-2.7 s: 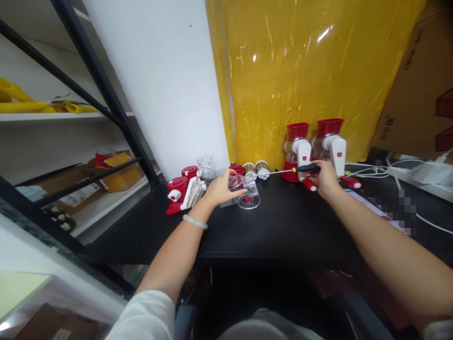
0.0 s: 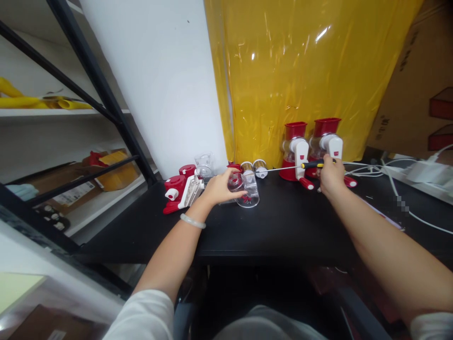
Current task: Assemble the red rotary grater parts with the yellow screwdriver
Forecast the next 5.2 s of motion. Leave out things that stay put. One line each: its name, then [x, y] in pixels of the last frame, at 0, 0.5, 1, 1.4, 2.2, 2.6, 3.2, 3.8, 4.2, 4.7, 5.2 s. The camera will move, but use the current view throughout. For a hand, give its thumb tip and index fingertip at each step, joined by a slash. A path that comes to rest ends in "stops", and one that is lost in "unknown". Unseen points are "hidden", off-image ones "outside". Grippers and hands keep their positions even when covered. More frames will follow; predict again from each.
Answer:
yellow and black screwdriver: [299, 166] [298, 168] [297, 166] [297, 166] [296, 165] [297, 167] [292, 172] [287, 176] [287, 175] [281, 182] [280, 203]
clear plastic grater housing: [241, 183] [242, 184] [241, 183] [241, 183] [241, 183] [241, 183] [228, 180] [239, 175] [233, 164] [208, 157] [204, 152]
clear round plastic cover: [248, 200] [248, 200] [247, 199] [247, 199] [247, 199] [247, 199] [220, 192] [240, 200] stops
left hand: [245, 193]/[239, 173] [245, 194]/[239, 172] [245, 194]/[239, 171] [245, 194]/[238, 171] [245, 193]/[238, 171] [244, 194]/[239, 171] [230, 191]/[230, 168] [243, 179]/[247, 175] [234, 175]/[233, 153] [205, 161]/[192, 155] [207, 155]/[190, 154]

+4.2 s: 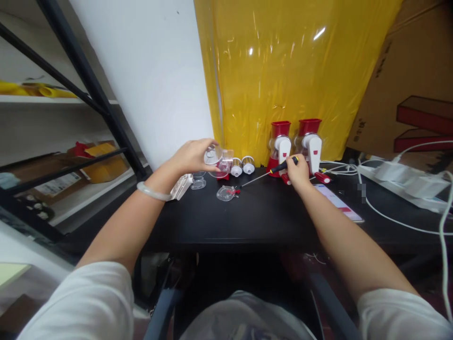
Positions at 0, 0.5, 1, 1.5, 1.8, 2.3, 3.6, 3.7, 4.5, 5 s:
yellow and black screwdriver: [270, 172] [261, 177] [259, 197] [253, 198] stops
clear plastic grater housing: [219, 160] [194, 152] [189, 147] [193, 143] [196, 142] [200, 151] [204, 162] [203, 161] [206, 161] [206, 161]
left hand: [217, 170]/[218, 149] [191, 155]/[179, 150] [194, 150]/[177, 148] [205, 154]/[188, 139] [201, 153]/[188, 136] [193, 165]/[194, 154] [192, 156]/[192, 155] [193, 157]/[192, 152] [206, 183]/[204, 182] [208, 185]/[206, 184]
right hand: [287, 157]/[289, 160] [270, 174]/[275, 171] [258, 202]/[259, 188] [185, 149]/[186, 122] [190, 144]/[190, 121] [194, 150]/[194, 131] [199, 158]/[199, 147] [205, 159]/[204, 151] [227, 195]/[221, 190] [221, 198]/[218, 193]

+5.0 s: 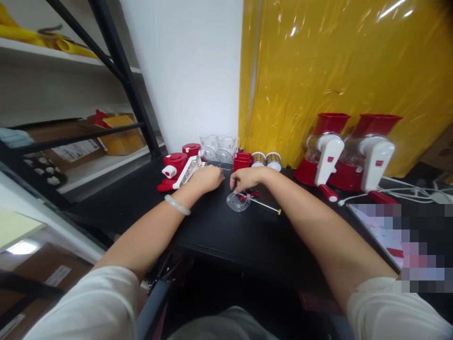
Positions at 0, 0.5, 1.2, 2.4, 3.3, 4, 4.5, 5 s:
clear round plastic cover: [239, 200] [226, 163] [225, 160] [214, 173] stops
left hand: [223, 178]/[220, 176] [223, 153]/[225, 163] [223, 156]/[220, 155] [218, 176]/[217, 165] [211, 173]/[210, 170] stops
right hand: [236, 197]/[233, 190] [232, 163]/[227, 158] [234, 151]/[228, 149] [225, 188]/[223, 184] [225, 191]/[226, 188] stops

